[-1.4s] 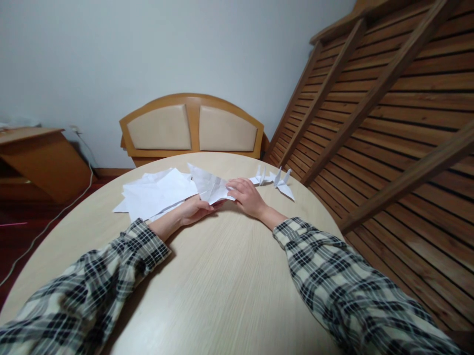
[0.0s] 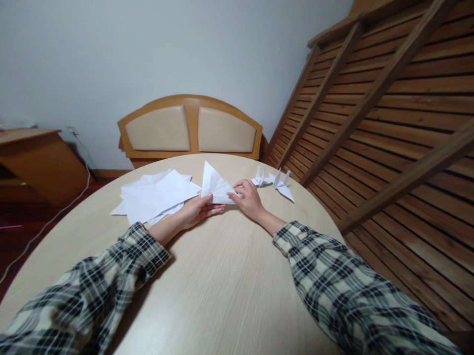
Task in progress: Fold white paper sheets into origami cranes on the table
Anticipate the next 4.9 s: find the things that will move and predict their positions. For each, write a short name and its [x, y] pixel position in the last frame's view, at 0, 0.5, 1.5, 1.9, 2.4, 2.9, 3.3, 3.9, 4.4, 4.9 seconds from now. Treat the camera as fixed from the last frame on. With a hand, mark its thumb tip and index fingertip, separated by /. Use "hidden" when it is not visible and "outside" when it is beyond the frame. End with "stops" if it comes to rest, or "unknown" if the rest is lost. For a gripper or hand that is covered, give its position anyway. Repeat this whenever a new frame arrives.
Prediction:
partly folded white origami paper: [216, 187] [214, 186] [214, 186] [214, 187] [213, 188] [211, 186] [211, 186] [203, 184] [203, 184] [207, 187]
left hand: [213, 195]/[222, 196] [212, 195]/[221, 196] [213, 195]/[222, 198] [215, 197]/[218, 201] [217, 198]/[217, 203] [214, 196]/[214, 201] [215, 196]/[215, 201] [205, 189]/[205, 193] [206, 190]/[205, 193] [209, 193]/[210, 195]
right hand: [227, 194]/[232, 197] [227, 194]/[234, 199] [232, 190]/[236, 193] [225, 197]/[230, 201] [224, 198]/[230, 202] [225, 196]/[229, 201] [225, 195]/[229, 201] [234, 187]/[232, 199] [229, 190]/[234, 201] [229, 193]/[235, 205]

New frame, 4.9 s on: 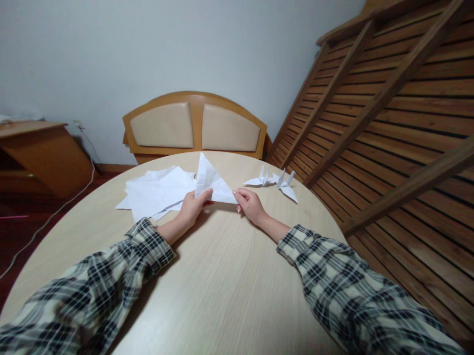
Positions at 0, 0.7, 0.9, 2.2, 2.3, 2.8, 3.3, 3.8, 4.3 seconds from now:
partly folded white origami paper: [211, 184] [224, 194] [225, 195] [230, 192] [228, 192] [221, 192] [223, 194] [225, 196] [229, 198]
left hand: [213, 191]/[213, 193] [221, 201]/[217, 209] [221, 201]/[217, 209] [216, 191]/[216, 199] [214, 190]/[214, 198] [210, 188]/[210, 195] [211, 190]/[209, 198] [212, 190]/[210, 198] [216, 191]/[213, 201]
right hand: [233, 192]/[238, 204] [230, 194]/[233, 202] [230, 193]/[235, 202] [236, 188]/[239, 198] [236, 188]/[238, 199] [235, 188]/[232, 198] [231, 191]/[232, 195] stops

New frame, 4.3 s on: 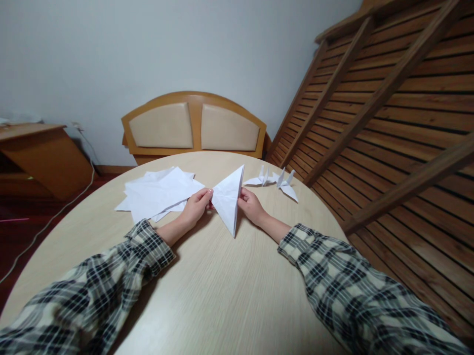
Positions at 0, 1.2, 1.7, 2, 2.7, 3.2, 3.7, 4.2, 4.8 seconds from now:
partly folded white origami paper: [229, 198] [231, 202] [226, 203] [222, 208] [219, 217] [219, 216] [219, 218] [217, 213] [218, 213]
right hand: [232, 199]/[229, 194] [227, 206]/[226, 201] [229, 198]/[229, 200] [229, 201]/[221, 192] [228, 208]/[217, 200] [230, 208]/[218, 201] [230, 206]/[219, 202] [237, 207]/[220, 203] [238, 207]/[226, 210]

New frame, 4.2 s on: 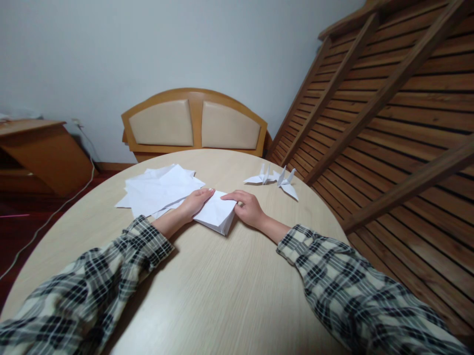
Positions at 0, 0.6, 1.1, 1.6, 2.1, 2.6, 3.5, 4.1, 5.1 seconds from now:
partly folded white origami paper: [217, 211] [218, 211] [217, 208] [219, 213] [220, 204] [223, 197] [221, 194] [219, 192] [221, 186]
left hand: [217, 191]/[215, 199] [216, 191]/[215, 199] [214, 189]/[212, 199] [216, 191]/[208, 201] [218, 193]/[213, 199] [211, 187]/[207, 199] [217, 191]/[217, 198] [217, 192]/[217, 195] [225, 203]/[224, 208]
right hand: [237, 205]/[220, 201] [238, 205]/[226, 207] [236, 192]/[232, 200] [225, 200]/[227, 204] [230, 193]/[230, 199] [236, 188]/[236, 196] [235, 187]/[234, 194] [236, 186]/[235, 192] [239, 183]/[236, 187]

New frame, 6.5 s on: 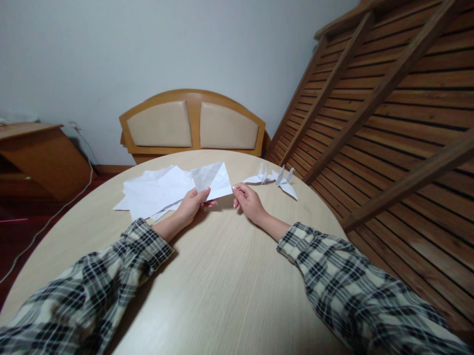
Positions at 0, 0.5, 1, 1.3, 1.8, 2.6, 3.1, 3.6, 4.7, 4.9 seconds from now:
partly folded white origami paper: [213, 181] [213, 183] [215, 184] [216, 185] [218, 187] [220, 189] [220, 189] [220, 189] [226, 185] [228, 184]
left hand: [212, 190]/[214, 191] [213, 190]/[214, 191] [213, 191]/[213, 194] [212, 189]/[213, 194] [214, 191]/[216, 194] [218, 194]/[219, 203] [223, 202]/[221, 206] [222, 199]/[220, 203] stops
right hand: [232, 188]/[231, 194] [232, 193]/[231, 185] [232, 198]/[225, 194] [230, 198]/[225, 194] [230, 191]/[228, 196] [232, 190]/[231, 186] [232, 190]/[232, 187] [231, 190]/[239, 174] [232, 187]/[232, 198] [235, 186]/[234, 196]

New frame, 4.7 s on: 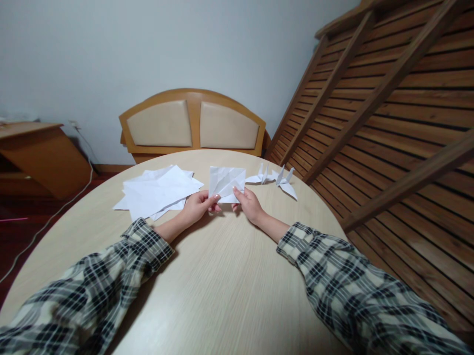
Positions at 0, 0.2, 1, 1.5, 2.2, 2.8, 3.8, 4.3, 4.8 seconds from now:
partly folded white origami paper: [227, 184] [228, 183] [225, 187] [220, 194] [222, 195] [223, 195] [225, 197] [221, 199] [217, 203]
left hand: [221, 197]/[218, 205] [220, 196]/[218, 204] [224, 204]/[221, 211] [221, 202]/[222, 201] [223, 203]/[221, 201] [216, 195]/[216, 185] [213, 189]/[216, 187] [216, 193]/[212, 195] [212, 189]/[206, 196]
right hand: [233, 187]/[232, 197] [235, 185]/[234, 196] [237, 183]/[236, 196] [223, 198]/[226, 202] [230, 188]/[235, 198] [229, 192]/[232, 195] [229, 193]/[232, 195] [226, 196]/[230, 199] [221, 205]/[222, 203]

